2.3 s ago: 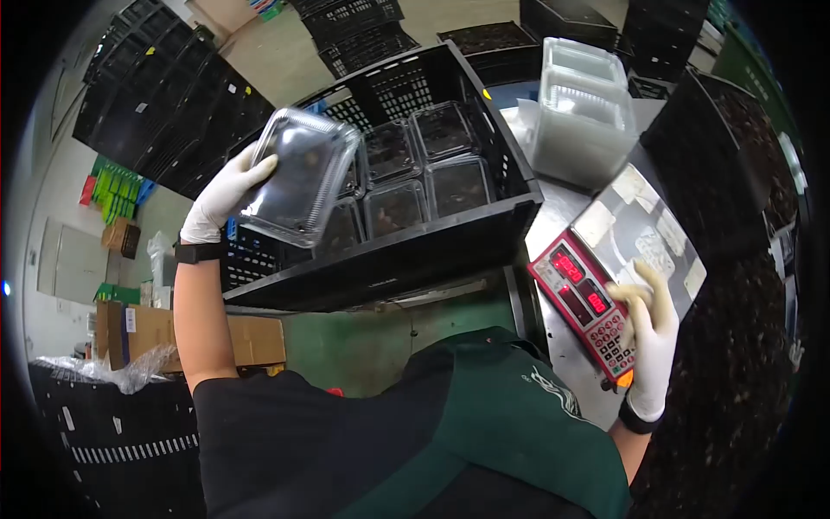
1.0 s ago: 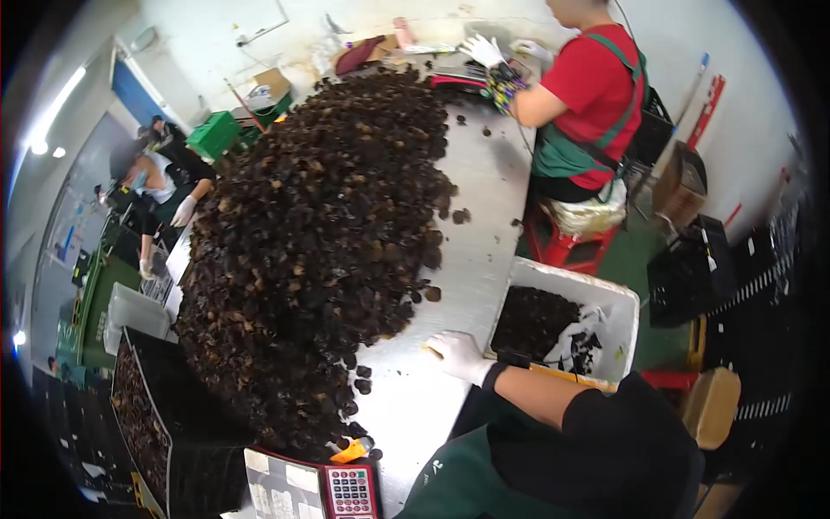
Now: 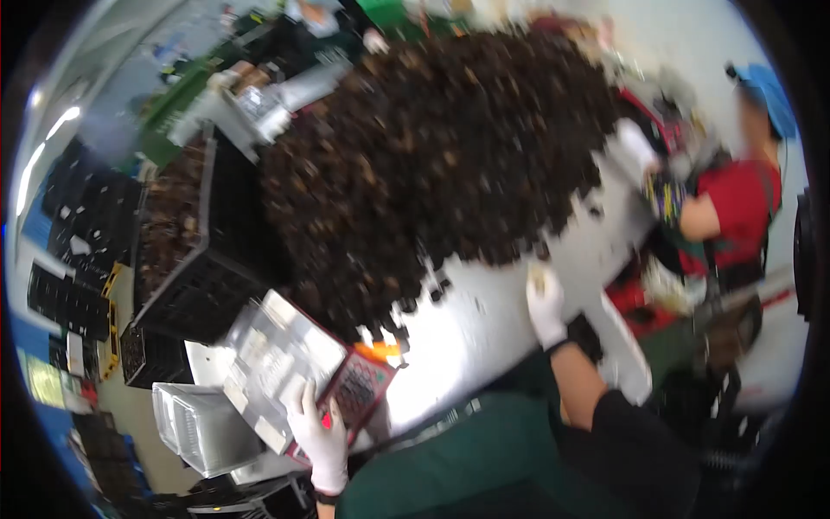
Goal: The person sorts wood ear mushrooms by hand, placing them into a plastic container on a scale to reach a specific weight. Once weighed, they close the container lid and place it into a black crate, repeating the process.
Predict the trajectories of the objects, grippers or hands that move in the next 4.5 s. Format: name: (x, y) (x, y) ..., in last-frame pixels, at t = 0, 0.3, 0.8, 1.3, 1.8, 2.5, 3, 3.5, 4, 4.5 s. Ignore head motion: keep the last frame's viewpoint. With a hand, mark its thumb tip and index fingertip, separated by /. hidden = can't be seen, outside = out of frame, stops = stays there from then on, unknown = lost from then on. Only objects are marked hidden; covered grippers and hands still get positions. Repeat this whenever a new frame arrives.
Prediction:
clear plastic clamshell container: (279, 370) (301, 362) (310, 363) (287, 364) (270, 366) (261, 373) (265, 361) (289, 360) stops
handful of wood ear mushrooms: hidden (503, 235) (484, 239) (460, 273) (331, 305) (279, 385) (271, 397) (301, 377) stops
handful of wood ear mushrooms: hidden hidden hidden hidden hidden hidden hidden (540, 223) (527, 231) (505, 258)
left hand: (329, 403)/(311, 383) (338, 405)/(328, 382) (350, 400)/(346, 376) (277, 406)/(266, 395) (289, 405)/(271, 393) (305, 401)/(243, 387) (303, 402)/(247, 388) (295, 394)/(269, 379) stops
right hand: (529, 281)/(533, 270) (510, 234)/(533, 203) (470, 257)/(471, 238) (464, 251)/(450, 250) (321, 275)/(301, 288) (260, 357)/(258, 362) (285, 405)/(275, 399) (528, 230)/(554, 197) (514, 236)/(525, 220) (509, 241)/(501, 240)

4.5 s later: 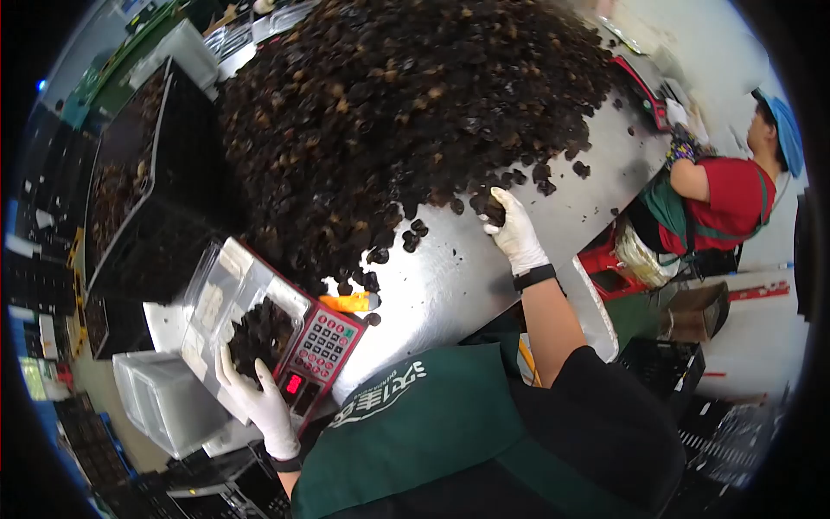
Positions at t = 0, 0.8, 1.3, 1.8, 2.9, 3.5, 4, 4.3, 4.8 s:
clear plastic clamshell container: (249, 320) (215, 347) (219, 349) (219, 349) (232, 335) (246, 336) (238, 346) stops
handful of wood ear mushrooms: (489, 208) (242, 355) hidden hidden hidden hidden hidden hidden hidden
small clump of wood ear mushrooms: hidden hidden (254, 291) (310, 291) hidden (326, 322) (322, 334) (325, 329) (314, 334)
left hand: (255, 364)/(222, 347) (257, 381)/(216, 365) (192, 434)/(166, 427) (197, 415)/(168, 407) (195, 365)/(182, 348) (253, 391)/(222, 377) (238, 395)/(216, 383) (249, 398)/(233, 386) (246, 394)/(218, 381)
right hand: (495, 190)/(485, 188) (253, 365)/(225, 343) (240, 295)/(236, 288) (285, 281)/(278, 276) (222, 355)/(218, 362) (292, 312)/(286, 298) (288, 321)/(286, 318) (292, 313)/(293, 312) (280, 323)/(281, 312)

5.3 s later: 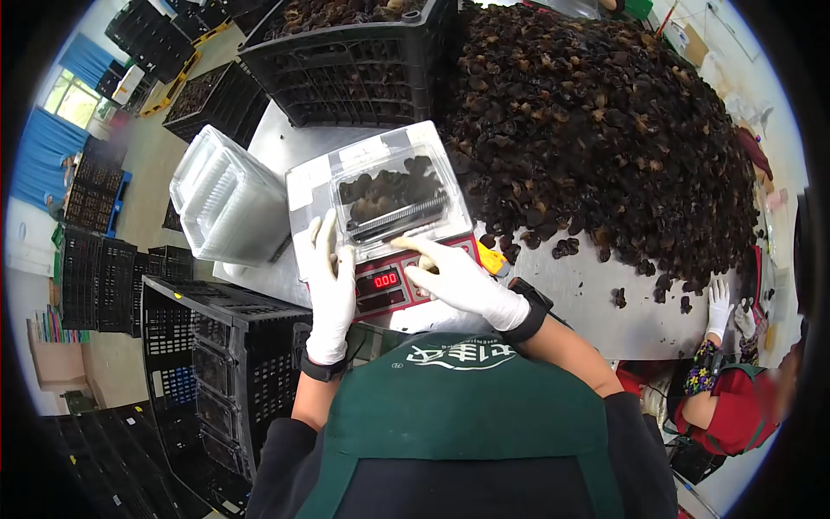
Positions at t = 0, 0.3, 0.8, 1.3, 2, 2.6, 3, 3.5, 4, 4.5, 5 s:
clear plastic clamshell container: (392, 199) (388, 184) (383, 179) (397, 205) (400, 293) (170, 364) (194, 324) hidden hidden hidden hidden
clear plastic clamshell container: hidden hidden hidden hidden hidden hidden hidden hidden (239, 103) (438, 205) (458, 206)
small clump of wood ear mushrooms: hidden hidden hidden (477, 233) (498, 284) (437, 284) (520, 302) (522, 335) hidden hidden hidden
handful of wood ear mushrooms: hidden hidden hidden hidden hidden hidden hidden hidden hidden (636, 264) (608, 238)
left hand: (345, 250)/(334, 215) (348, 249)/(342, 222) (361, 243)/(347, 228) (364, 260)/(340, 231) (324, 284)/(315, 252) (154, 398)/(156, 382) (195, 331)/(179, 326) (222, 221)/(217, 221) (227, 171)/(227, 165) (425, 266)/(431, 227) (443, 282)/(457, 254)
right hand: (412, 272)/(397, 242) (411, 248)/(400, 216) (465, 166)/(472, 152) (464, 210)/(459, 206) (476, 259)/(470, 253) (417, 255)/(406, 258) (509, 273)/(499, 274) (516, 320)/(508, 320) (576, 306)/(574, 298) (626, 265)/(636, 258) (597, 240)/(605, 232)

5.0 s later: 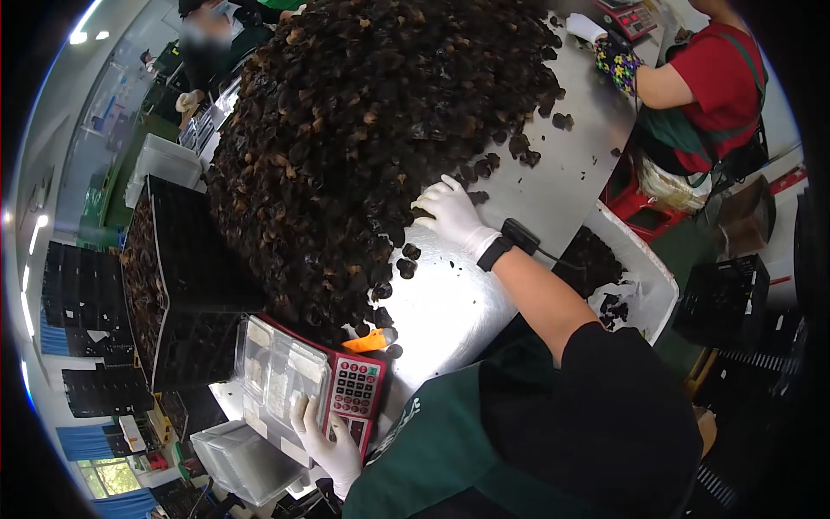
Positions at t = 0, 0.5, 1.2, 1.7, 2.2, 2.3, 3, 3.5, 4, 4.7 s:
clear plastic clamshell container: (281, 378) (283, 376) (280, 377) (284, 373) (289, 365) (290, 363) (286, 367) (283, 367) (286, 368) (276, 367)
handful of wood ear mushrooms: (423, 208) (442, 206) (422, 195) (447, 199) (380, 249) (308, 300) (298, 382) (299, 379) (298, 380) hidden
handful of wood ear mushrooms: hidden hidden hidden hidden hidden hidden hidden (470, 182) (464, 190) (290, 400)
left hand: (331, 417)/(314, 399) (337, 406)/(327, 387) (332, 409)/(321, 391) (294, 425)/(279, 414) (307, 415)/(280, 403) (309, 414)/(267, 405) (300, 410)/(266, 400) (300, 410)/(270, 402) (302, 412)/(270, 402) (315, 411)/(267, 402)
right hand: (417, 222)/(416, 208) (432, 208)/(431, 193) (420, 213)/(412, 179) (432, 207)/(435, 200) (364, 248)/(355, 245) (306, 322)/(292, 304) (427, 246)/(419, 203) (461, 197)/(464, 177) (451, 195)/(451, 189) (306, 408)/(271, 390)

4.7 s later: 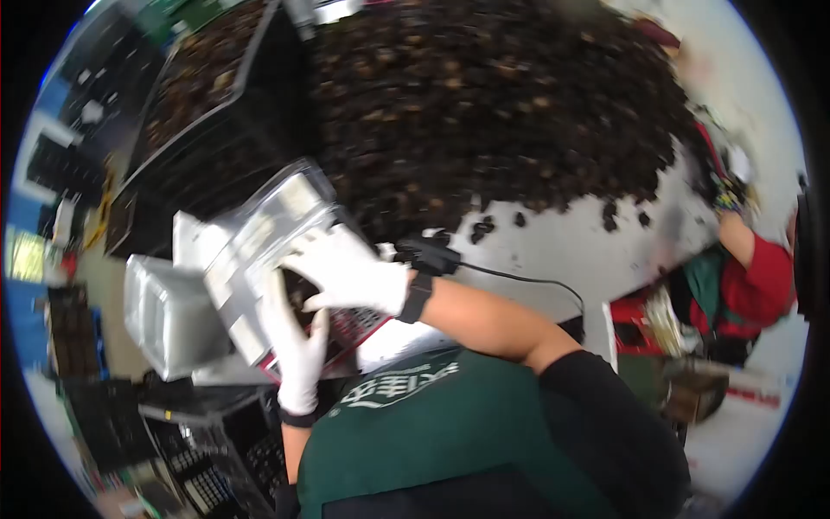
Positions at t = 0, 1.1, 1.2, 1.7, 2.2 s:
wood ear mushroom piece: hidden (579, 191) (557, 196) (571, 214) (304, 286)
left hand: (318, 311)/(276, 272) (283, 301)/(246, 274) (276, 312)/(243, 287) (227, 355)/(192, 342) (254, 340)/(216, 321)
right hand: (312, 302)/(287, 262) (573, 187)/(580, 178) (555, 198)/(559, 177) (558, 204)/(559, 199) (309, 298)/(291, 280)

